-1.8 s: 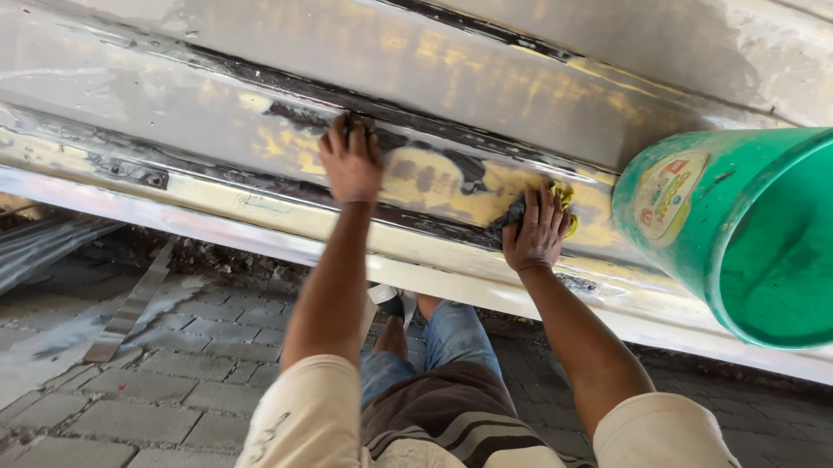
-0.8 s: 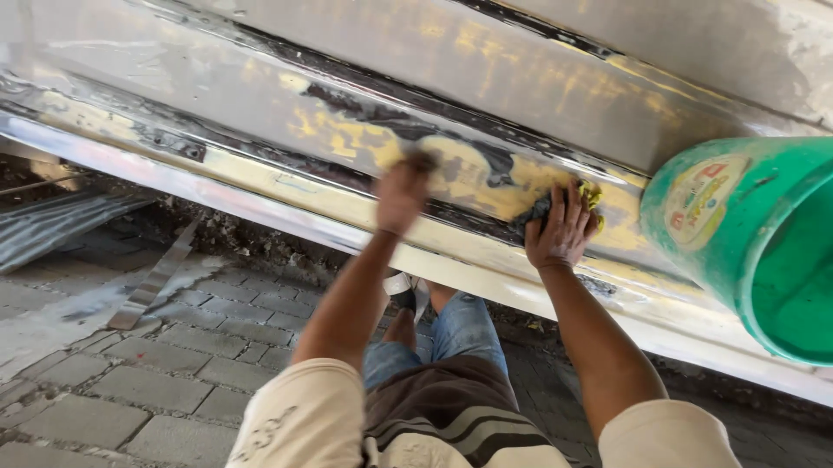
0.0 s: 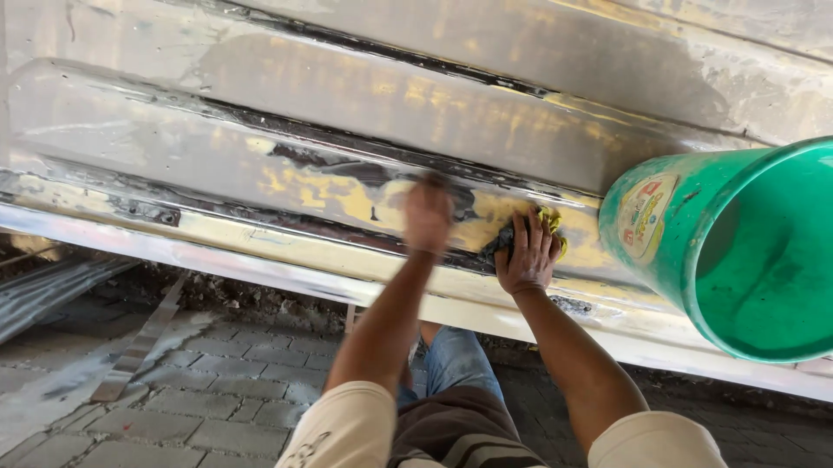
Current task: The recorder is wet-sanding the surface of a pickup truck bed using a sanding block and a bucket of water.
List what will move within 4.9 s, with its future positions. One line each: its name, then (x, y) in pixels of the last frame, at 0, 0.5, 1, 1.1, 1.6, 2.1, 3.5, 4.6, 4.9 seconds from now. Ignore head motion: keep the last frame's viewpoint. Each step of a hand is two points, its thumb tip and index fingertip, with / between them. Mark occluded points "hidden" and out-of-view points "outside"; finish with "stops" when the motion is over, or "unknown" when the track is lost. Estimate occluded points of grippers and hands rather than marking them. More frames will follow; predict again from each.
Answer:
yellow and gray rag: (531, 234) (535, 234) (530, 231) (526, 233) (534, 236) (533, 235) (529, 215) (798, 253) (779, 266)
black sanding block: (433, 185) (366, 174) (326, 195) (371, 202) (369, 173) (335, 179) (375, 207) (814, 238) (771, 252)
left hand: (445, 197)/(439, 177) (372, 175)/(365, 165) (350, 196)/(342, 188) (382, 214)/(379, 199) (385, 180)/(374, 168) (357, 183)/(342, 176) (390, 213)/(380, 208) (805, 266)/(826, 238) (755, 272)/(776, 259)
right hand: (505, 249)/(519, 211) (504, 249)/(520, 212) (507, 249)/(521, 211) (506, 247)/(521, 210) (508, 249)/(523, 212) (505, 251)/(519, 216) (503, 231)/(522, 215) (779, 266)/(805, 255) (773, 268)/(770, 263)

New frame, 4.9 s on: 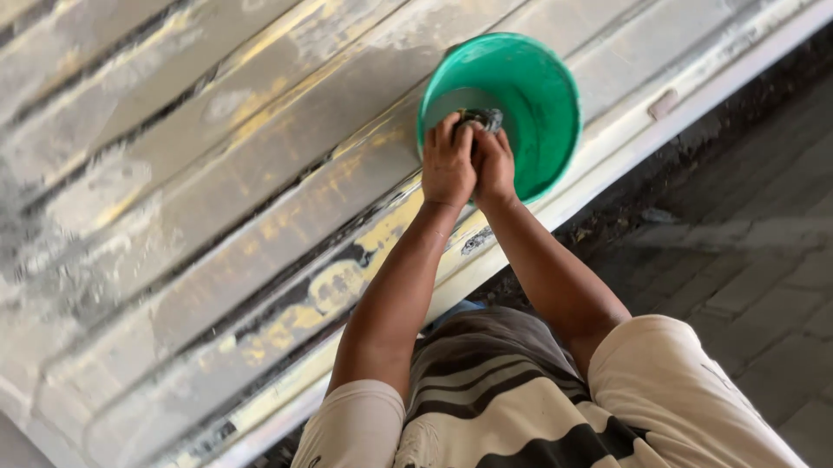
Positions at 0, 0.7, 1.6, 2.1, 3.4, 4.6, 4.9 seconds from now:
green plastic bucket: (500, 120) (500, 120) (380, 219) (282, 321) stops
yellow and gray rag: (487, 121) (495, 141) (371, 247) (343, 291) (340, 278) hidden hidden
black sanding block: (465, 126) (480, 142) (373, 232) (330, 288) (321, 291) hidden hidden
left hand: (475, 143)/(471, 126) (488, 163)/(485, 142) (376, 299)/(375, 302) (351, 334)/(304, 310) (341, 302)/(309, 290) (322, 266)/(323, 263) (333, 255)/(335, 252)
right hand: (485, 127)/(481, 125) (489, 144)/(485, 141) (372, 242)/(371, 231) (333, 287)/(331, 272) (311, 281)/(315, 266) (353, 262)/(350, 252) (368, 261)/(367, 254)

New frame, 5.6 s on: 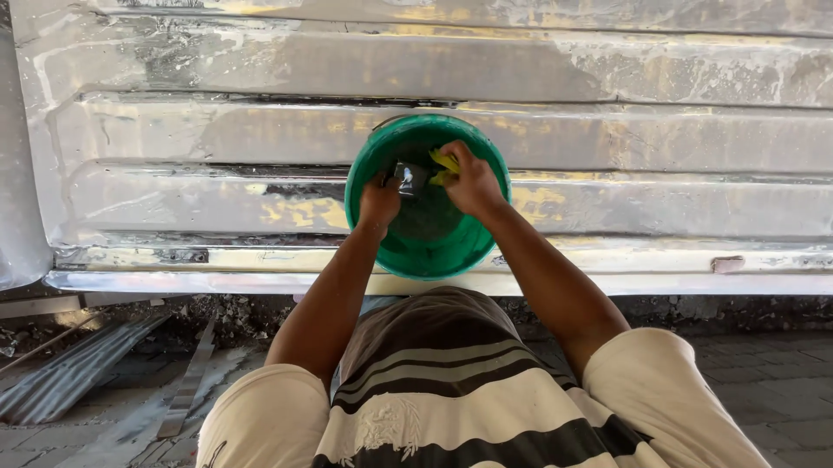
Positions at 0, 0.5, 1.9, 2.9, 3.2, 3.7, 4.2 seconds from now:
yellow and gray rag: (444, 164) hidden (412, 176) (416, 196) (408, 194) (437, 215) (413, 205)
black sanding block: (407, 178) (406, 189) hidden hidden (380, 181) (445, 179) (399, 169)
left hand: (398, 179)/(395, 173) (398, 182)/(399, 172) (403, 164)/(400, 160) (410, 171)/(409, 170) (398, 167)/(400, 171) (439, 186)/(438, 186) (401, 175)/(401, 178)
right hand: (446, 177)/(441, 151) (437, 209)/(424, 203) (428, 192)/(426, 173) (443, 160)/(441, 144) (455, 179)/(453, 144) (451, 161)/(455, 141) (422, 212)/(421, 205)

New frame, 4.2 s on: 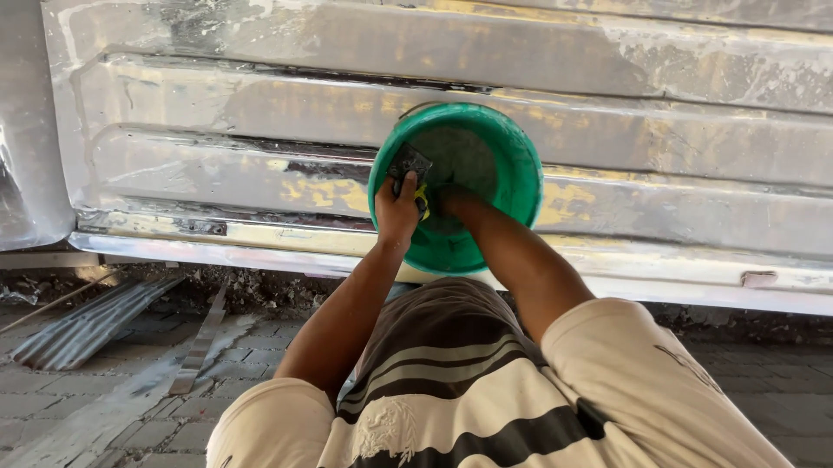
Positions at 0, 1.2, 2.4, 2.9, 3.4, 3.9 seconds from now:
yellow and gray rag: (420, 203) (435, 191) hidden hidden (437, 195) (442, 197)
black sanding block: (409, 165) (434, 146) (464, 176) (470, 180) (458, 152) (458, 153)
yellow-backed sandpaper sheet: hidden (480, 159) (477, 172) (471, 201) (486, 140) (465, 141)
left hand: (410, 171)/(410, 173) (429, 155)/(434, 162) (465, 185)/(444, 188) (467, 188)/(438, 185) (450, 162)/(438, 175) (456, 167)/(444, 178)
right hand: (430, 204)/(429, 197) (479, 181)/(486, 169) (492, 158)/(480, 140) (474, 174)/(470, 159) (505, 134)/(503, 126) (477, 155)/(483, 138)

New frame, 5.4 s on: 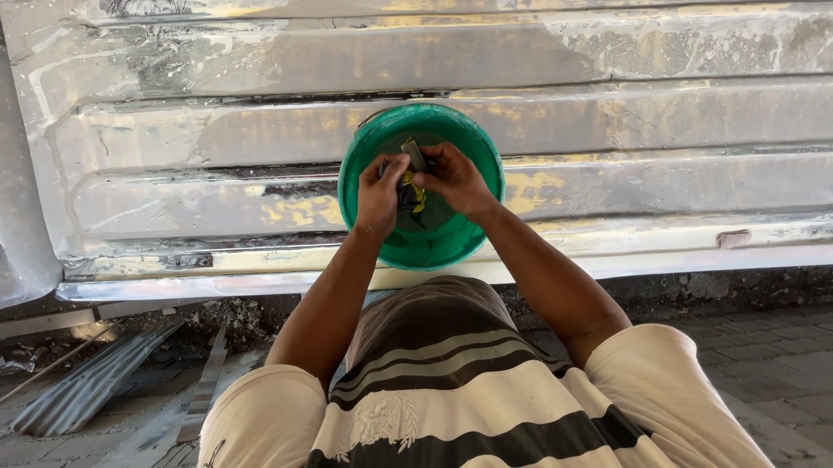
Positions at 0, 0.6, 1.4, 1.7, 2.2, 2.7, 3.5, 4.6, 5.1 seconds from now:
green plastic bucket: (420, 185) (420, 185) (420, 185) (420, 185) (420, 185) (420, 185) (420, 185) (420, 185) (404, 197)
yellow and gray rag: (411, 198) (396, 159) (395, 153) (402, 163) (405, 161) (398, 148) (386, 141) (382, 178) (366, 178)
black sanding block: (413, 156) (412, 141) (415, 156) (434, 145) (441, 151) (432, 151) (443, 148) (433, 156) (437, 164)
yellow-backed sandpaper sheet: (413, 153) (412, 139) (415, 155) (434, 142) (441, 149) (432, 150) (443, 145) (432, 154) (437, 163)
left hand: (403, 159)/(407, 163) (408, 148)/(392, 132) (400, 143)/(406, 152) (380, 142)/(387, 142) (377, 145)/(386, 142) (417, 149)/(408, 138) (386, 126)/(394, 116) (394, 177)/(368, 148) (373, 182)/(346, 156)
right hand: (418, 176)/(421, 151) (420, 154)/(419, 144) (425, 171)/(423, 164) (435, 160)/(437, 150) (447, 162)/(439, 154) (437, 162)/(434, 156) (446, 154)/(440, 147) (431, 177)/(441, 146) (435, 180)/(440, 153)

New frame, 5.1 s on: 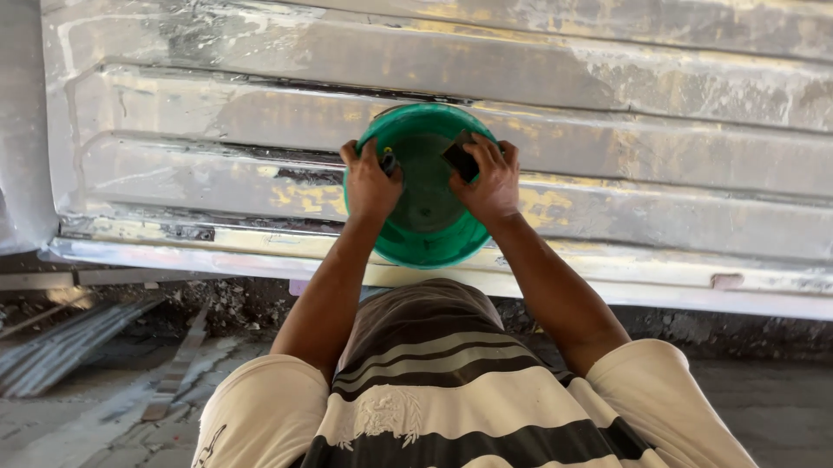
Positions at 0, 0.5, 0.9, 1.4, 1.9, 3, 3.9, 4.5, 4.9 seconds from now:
green plastic bucket: (423, 185) (311, 228) (282, 246) (319, 122) stops
yellow and gray rag: (388, 161) (261, 226) (245, 258) (269, 229) (426, 127) (603, 109) (566, 139) (531, 143) (531, 147)
black sanding block: (461, 157) (328, 188) (283, 209) (278, 199) (551, 143) (630, 146) (624, 147) (557, 154) (595, 166)
yellow-backed sandpaper sheet: (461, 156) (327, 188) (282, 209) (278, 198) (551, 142) (630, 146) (624, 146) (557, 153) (595, 165)
left hand: (394, 166)/(371, 136) (268, 221)/(248, 215) (249, 255)/(222, 253) (273, 218)/(248, 210) (442, 135)/(420, 109) (615, 147)/(626, 117) (562, 165)/(580, 140) (531, 173)/(539, 149) (530, 175)/(538, 150)
right hand: (456, 173)/(465, 146) (336, 200)/(328, 175) (296, 219)/(281, 197) (293, 212)/(279, 183) (542, 151)/(556, 134) (611, 148)/(632, 145) (611, 151)/(627, 145) (560, 160)/(566, 148) (585, 175)/(587, 171)

